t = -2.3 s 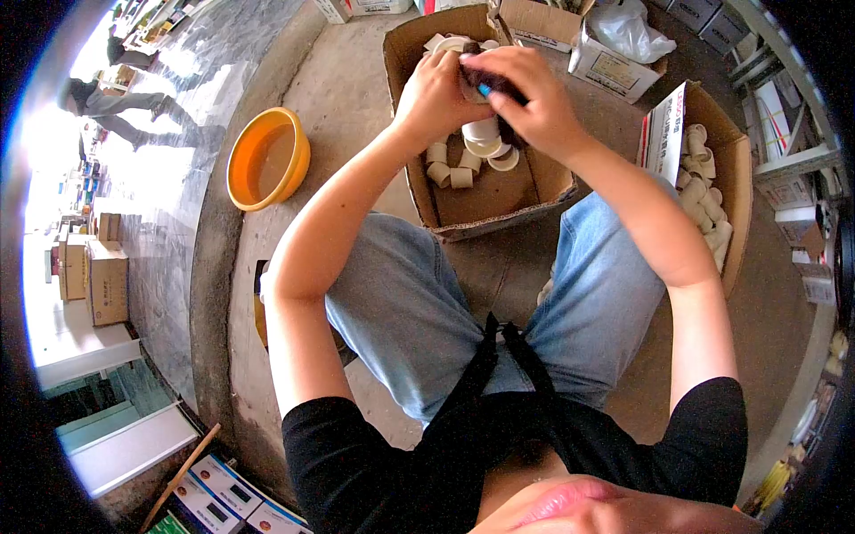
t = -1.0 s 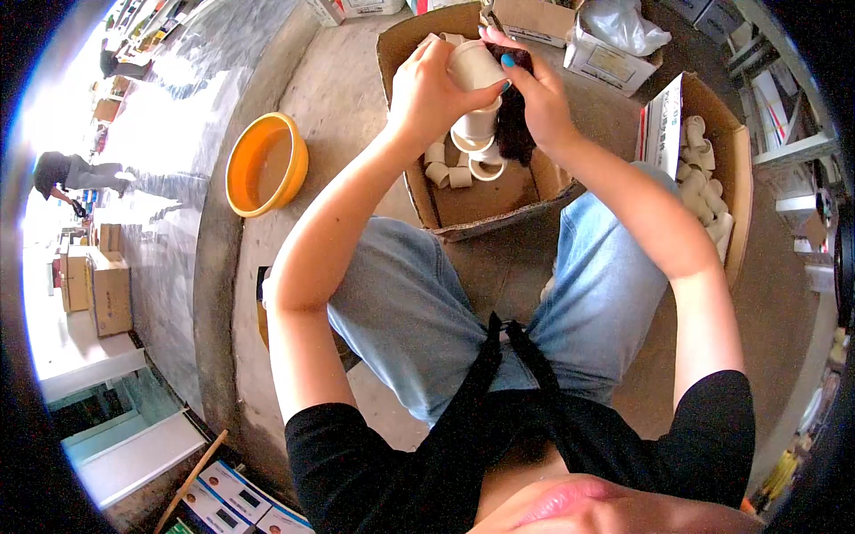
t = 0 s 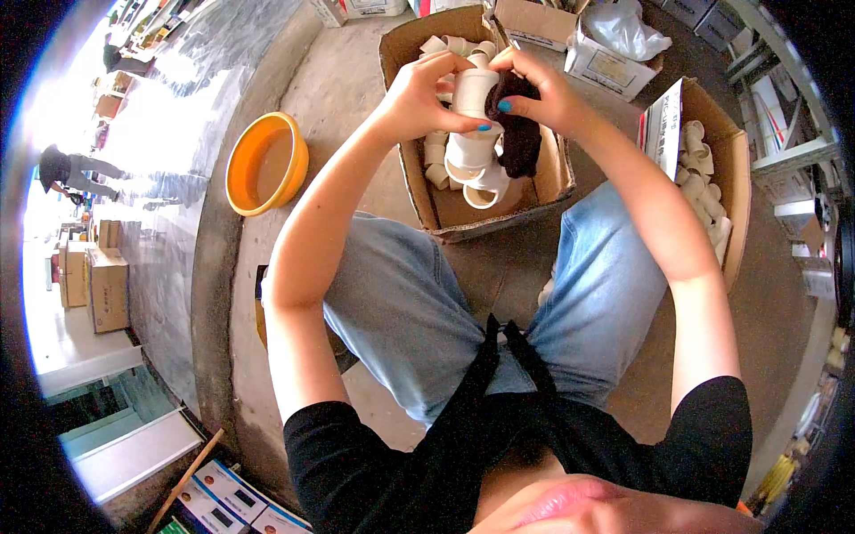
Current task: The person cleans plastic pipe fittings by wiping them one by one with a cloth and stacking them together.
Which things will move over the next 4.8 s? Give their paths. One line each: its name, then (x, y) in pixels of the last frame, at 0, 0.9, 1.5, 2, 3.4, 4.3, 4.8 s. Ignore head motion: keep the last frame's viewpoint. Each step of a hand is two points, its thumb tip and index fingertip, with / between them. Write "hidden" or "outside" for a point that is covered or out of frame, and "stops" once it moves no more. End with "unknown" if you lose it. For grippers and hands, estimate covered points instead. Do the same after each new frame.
dark maroon cloth: (517, 123) (518, 98) (469, 88) (471, 97) (476, 67) (456, 60) (462, 63)
bunch of white plastic pipe fittings: (474, 133) (520, 132) (505, 126) (508, 153) (495, 143) (478, 129) (474, 143)
left hand: (478, 124)/(473, 74) (504, 132)/(513, 66) (473, 86)/(460, 31) (463, 61)/(454, 47) (469, 56)/(480, 70) (484, 70)/(475, 65) (489, 72)/(479, 62)
right hand: (496, 106)/(489, 73) (534, 37)/(506, 56) (519, 42)/(499, 45) (501, 84)/(482, 71) (485, 101)/(482, 81) (492, 100)/(489, 48) (489, 108)/(488, 49)

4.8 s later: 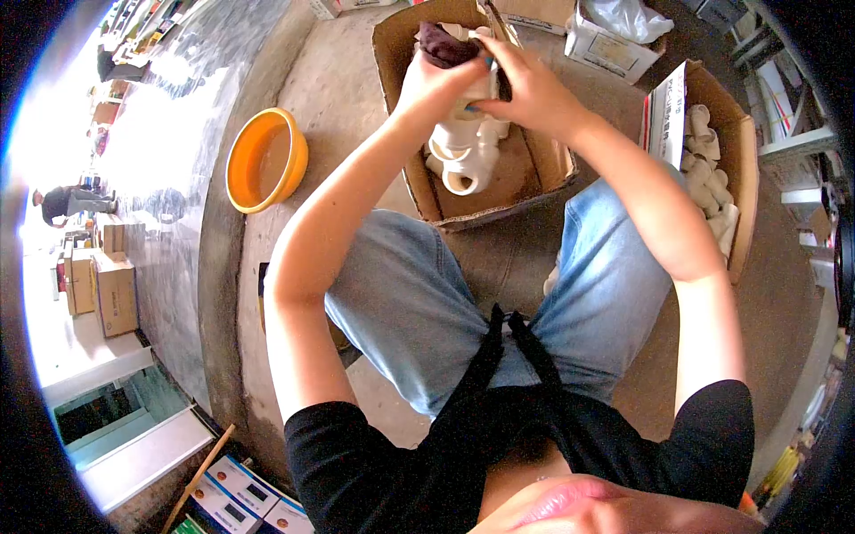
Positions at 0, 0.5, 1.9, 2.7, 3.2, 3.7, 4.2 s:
dark maroon cloth: (450, 51) (436, 42) (449, 59) (462, 66) (454, 60) stops
bunch of white plastic pipe fittings: (466, 133) (473, 119) (471, 122) (487, 138) (454, 137) (471, 138) (458, 135)
left hand: (479, 59)/(469, 49) (466, 50)/(458, 42) (435, 42)/(478, 52) (475, 73)/(483, 62) (484, 82)/(470, 62) (450, 69)/(470, 64) (473, 73)/(481, 69)
right hand: (481, 96)/(476, 35) (475, 87)/(469, 30) (487, 95)/(486, 33) (481, 111)/(480, 50) (475, 117)/(484, 64) (476, 123)/(479, 58) (479, 112)/(484, 54)

